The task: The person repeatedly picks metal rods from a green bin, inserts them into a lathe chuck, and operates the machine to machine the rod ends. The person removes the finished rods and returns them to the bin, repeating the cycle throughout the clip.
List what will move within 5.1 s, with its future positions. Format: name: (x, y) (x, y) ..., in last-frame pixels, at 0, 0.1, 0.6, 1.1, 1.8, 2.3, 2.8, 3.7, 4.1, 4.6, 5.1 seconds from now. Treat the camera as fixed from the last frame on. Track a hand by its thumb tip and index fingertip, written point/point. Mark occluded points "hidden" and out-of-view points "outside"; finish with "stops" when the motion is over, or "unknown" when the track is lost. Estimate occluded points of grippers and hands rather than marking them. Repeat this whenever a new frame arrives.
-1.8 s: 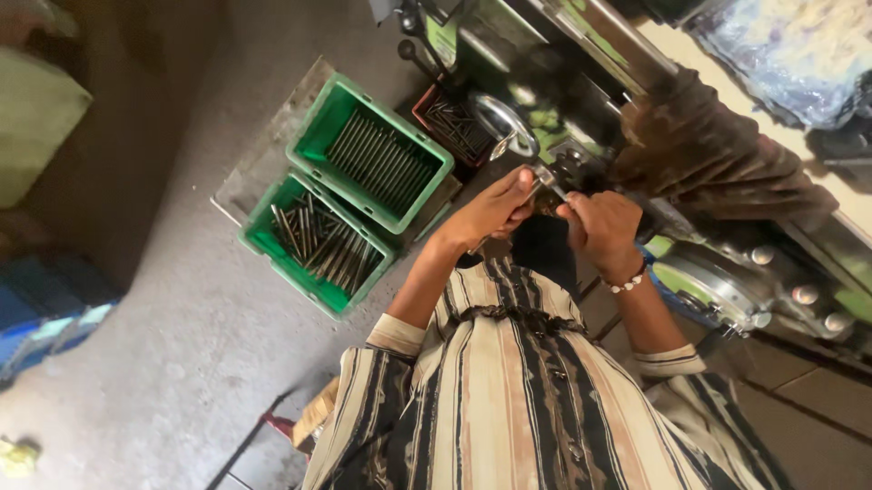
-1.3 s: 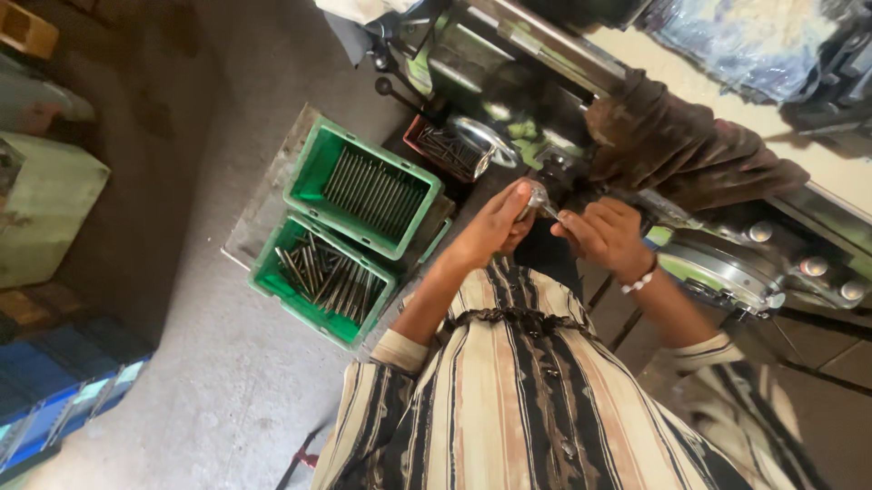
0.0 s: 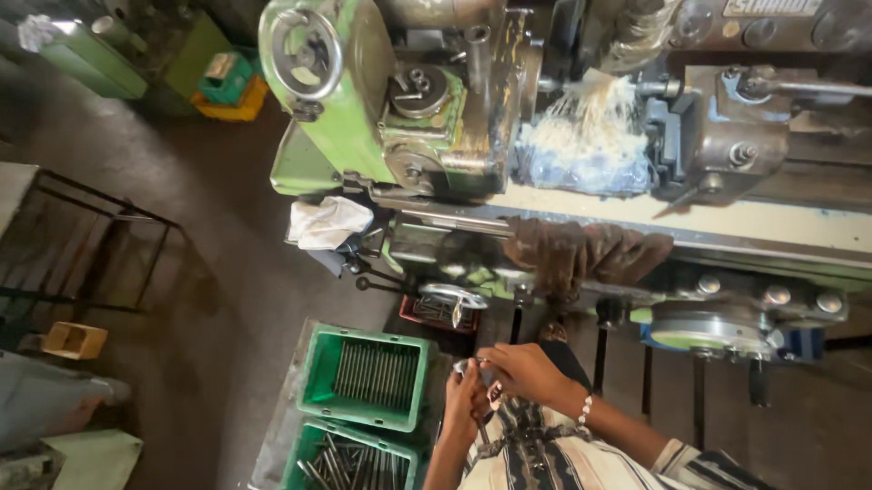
steel rod: (473, 406) (476, 403) (493, 372) (534, 303) (605, 196) (620, 112) (614, 120) (608, 105) (604, 104) (604, 105) (599, 97)
steel rod: hidden hidden hidden hidden (612, 85) (612, 85) (610, 124) (611, 116) (609, 116) (610, 116) (603, 107)
metal ring clamp with pin: (470, 365) (472, 362) (502, 330) (543, 270) (643, 150) (589, 98) (582, 101) (582, 96) (580, 94) (582, 95) (573, 91)
metal ring clamp with pin: hidden hidden hidden hidden hidden (566, 97) (566, 112) (567, 127) (564, 127) (566, 128) (557, 123)
steel lever with black knob: (817, 90) (817, 90) (817, 90) (817, 90) (817, 90) (831, 99) (822, 112) stops
left hand: (469, 362)/(472, 375) (469, 357)/(472, 375) (506, 329)/(503, 339) (555, 275)/(548, 292) (642, 173)/(631, 187) (610, 88)/(604, 86) (601, 86)/(595, 82) (586, 96)/(578, 98) (584, 93)/(577, 96) (583, 96)/(577, 102) (574, 85)/(569, 89)
right hand: (488, 368)/(482, 355) (491, 365)/(484, 353) (524, 341)/(521, 329) (561, 283)/(568, 271) (678, 169)/(679, 180) (855, 100)/outside (859, 119)/outside (854, 118)/outside stops

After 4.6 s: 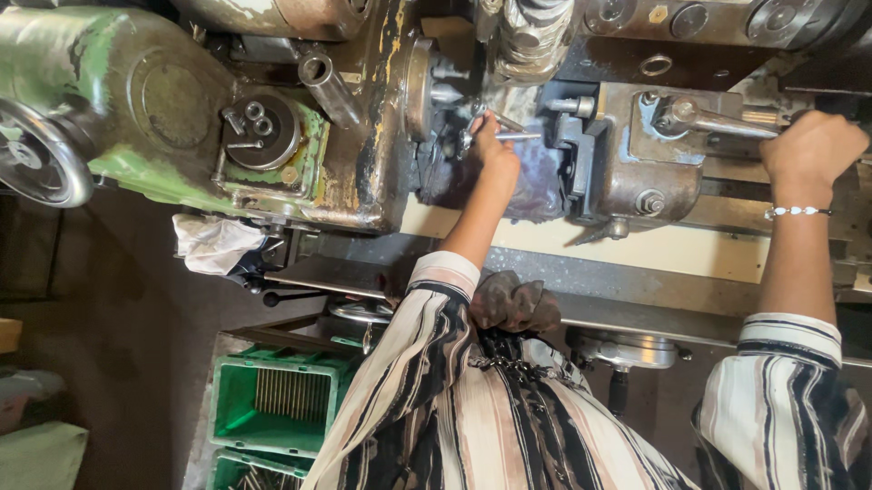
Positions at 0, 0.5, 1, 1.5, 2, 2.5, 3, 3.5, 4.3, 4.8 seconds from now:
steel rod: (504, 121) (499, 108) (505, 100) (505, 101) (505, 101) (505, 101) hidden hidden hidden hidden
steel rod: (510, 136) (503, 122) (502, 116) (501, 119) (489, 137) (345, 227) (338, 363) (311, 431) (333, 453) hidden
metal ring clamp with pin: (478, 109) (468, 101) (465, 100) (463, 100) (463, 98) (463, 98) hidden hidden hidden hidden
metal ring clamp with pin: (466, 140) (458, 131) (456, 130) (454, 130) (451, 125) (345, 213) (353, 349) (355, 397) (322, 412) (485, 384)
steel lever with black knob: (733, 125) (738, 127) (722, 149) (726, 147) (743, 132) (743, 132) hidden hidden hidden hidden
left hand: (485, 100)/(480, 106) (475, 85)/(472, 87) (468, 85)/(476, 90) (466, 81)/(477, 85) (460, 92)/(467, 86) (371, 219)/(354, 208) (361, 338)/(361, 352) (357, 388)/(345, 404) (311, 401)/(342, 404) unknown
right hand: (766, 142)/(797, 143) (765, 142)/(799, 143) (745, 175)/(773, 181) (766, 170)/(777, 169) outside/(861, 356) (578, 294)/(581, 285) (397, 331)/(391, 344) (382, 367)/(380, 380) (317, 409)/(321, 399) (492, 359)/(499, 354)

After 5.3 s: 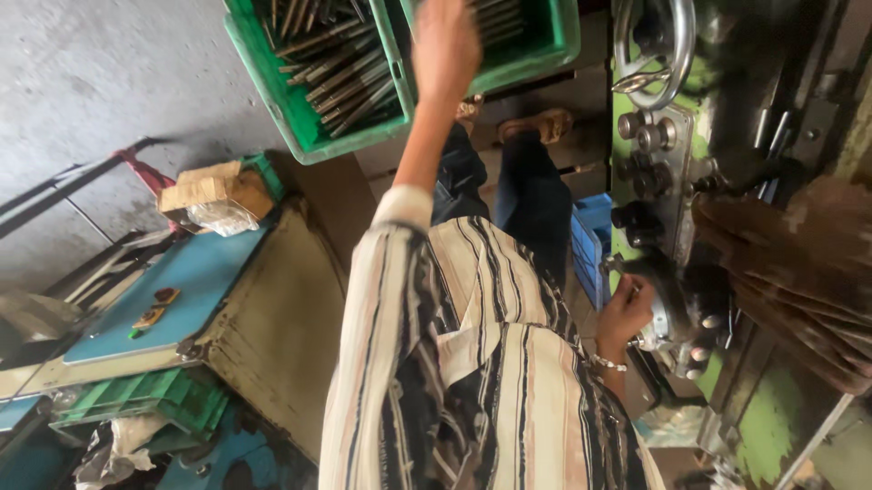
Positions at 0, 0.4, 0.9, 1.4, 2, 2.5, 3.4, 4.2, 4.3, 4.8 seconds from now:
steel rod: hidden hidden hidden (563, 118) (620, 240) (601, 237) (534, 226) (720, 276) (750, 288) (869, 263)
metal ring clamp with pin: (623, 272) (622, 249) (620, 257) (673, 170) (661, 242) (619, 255) (579, 197) (791, 305) (811, 319) outside
right hand: (627, 268)/(630, 271) (629, 247)/(633, 249) (624, 245)/(627, 247) (671, 186)/(670, 185) (643, 262)/(666, 266) (634, 231)/(608, 251) (607, 213)/(618, 213) (837, 383)/(798, 385) (834, 385)/(794, 392) outside/(849, 417)

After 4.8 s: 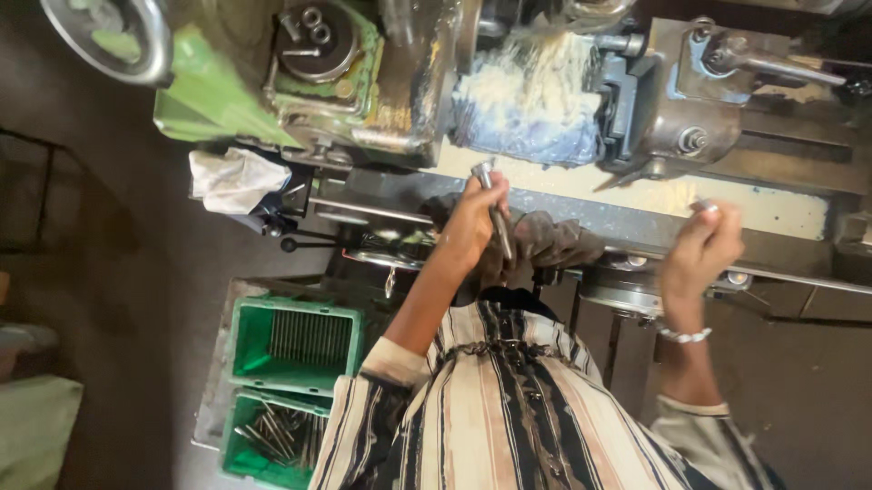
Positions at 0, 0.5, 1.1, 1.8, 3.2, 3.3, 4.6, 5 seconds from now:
steel rod: hidden (555, 34) (554, 33) (557, 78) (554, 66) (553, 60) (509, 100) (324, 239)
steel rod: (496, 215) (531, 126) (571, 57) (556, 61) (553, 52) (549, 48) (550, 36) (550, 36)
metal ring clamp with pin: hidden hidden (510, 34) (508, 79) (505, 77) (500, 72) (475, 68) (318, 232)
metal ring clamp with pin: (484, 170) (508, 90) (531, 44) (525, 47) (522, 43) (517, 38) (514, 30) (514, 30)
steel lever with black knob: (793, 67) (793, 67) (772, 79) (771, 73) (769, 74) (770, 72) (780, 78) (780, 78)
left hand: (502, 184)/(501, 186) (526, 93)/(526, 89) (553, 12)/(552, 13) (531, 39)/(528, 38) (528, 33)/(523, 36) (523, 29)/(516, 34) (504, 57)/(500, 53) (346, 219)/(340, 225)
right hand: (705, 212)/(689, 216) (799, 108)/(807, 113) (803, 97)/(823, 100) (797, 96)/(827, 94) (791, 93)/(829, 90) (791, 93)/(829, 90) (790, 308)/(803, 308) (589, 255)/(591, 255)

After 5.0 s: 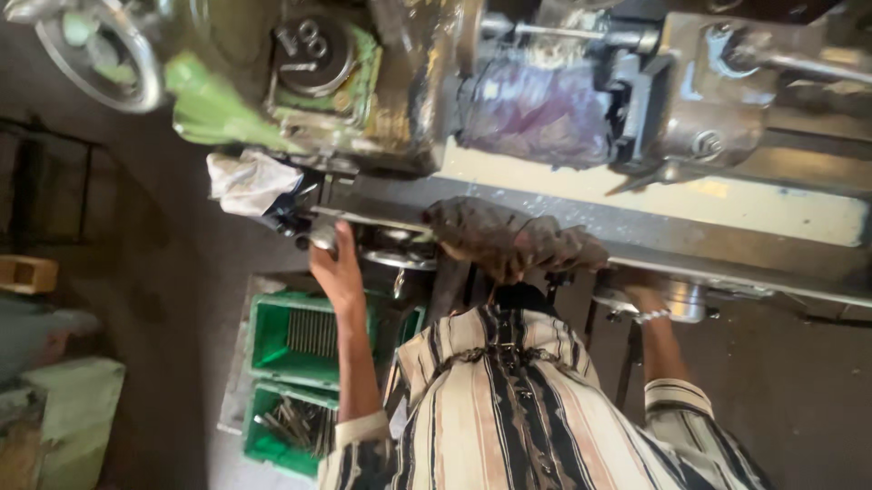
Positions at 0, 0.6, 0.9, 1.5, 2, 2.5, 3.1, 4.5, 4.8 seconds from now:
steel rod: (327, 248) (402, 302) (376, 335) (409, 353) hidden hidden hidden hidden hidden
metal ring clamp with pin: (323, 238) (410, 297) (421, 339) (389, 319) (568, 332) (517, 331) (486, 322) (459, 367) (477, 399)
left hand: (350, 225)/(345, 231) (420, 283)/(417, 289) (423, 328)/(407, 342) (404, 332)/(410, 330) unknown
right hand: (602, 258)/(605, 257) (441, 280)/(434, 291) (438, 312)/(441, 329) (404, 314)/(408, 309) (570, 315)/(578, 312) (532, 321)/(537, 319) (496, 312)/(501, 306) (477, 345)/(482, 371) (475, 381)/(487, 400)

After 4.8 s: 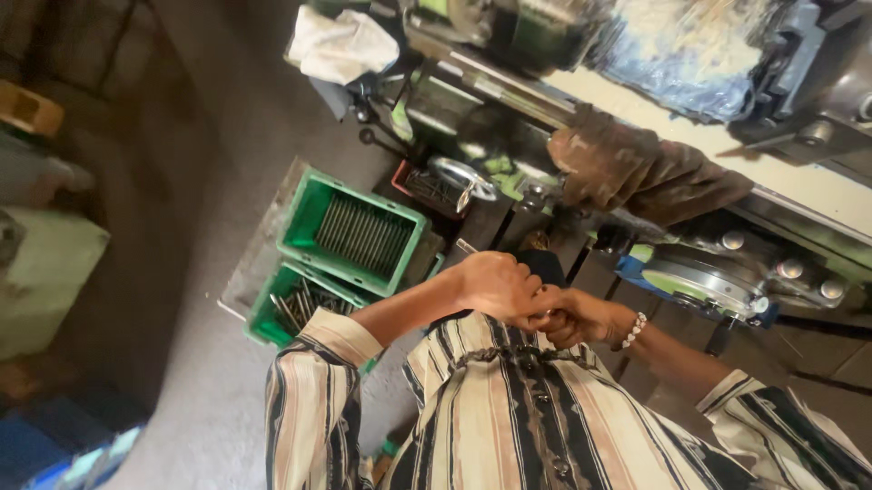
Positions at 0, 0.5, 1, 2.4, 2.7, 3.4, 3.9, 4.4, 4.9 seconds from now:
steel rod: (493, 269) (488, 269) (521, 257) (614, 189) (609, 192) (606, 193) (601, 181) (581, 170) (664, 142)
metal ring clamp with pin: (545, 313) (496, 230) (544, 218) (644, 153) (636, 155) (629, 158) (625, 142) (599, 134) (692, 114)
left hand: (543, 322)/(550, 289) (501, 227)/(495, 235) (553, 222)/(540, 237) (647, 156)/(628, 178) (639, 155)/(623, 180) (632, 157)/(614, 183) (628, 145)/(615, 167) (601, 133)/(600, 154) (716, 112)/(700, 137)
right hand: (533, 304)/(542, 324) (522, 242)/(523, 230) (562, 236)/(576, 227) (666, 164)/(689, 178) (660, 166)/(677, 163) (653, 174)/(668, 162) (658, 157)/(666, 143) (631, 152)/(640, 135) (736, 123)/(739, 141)

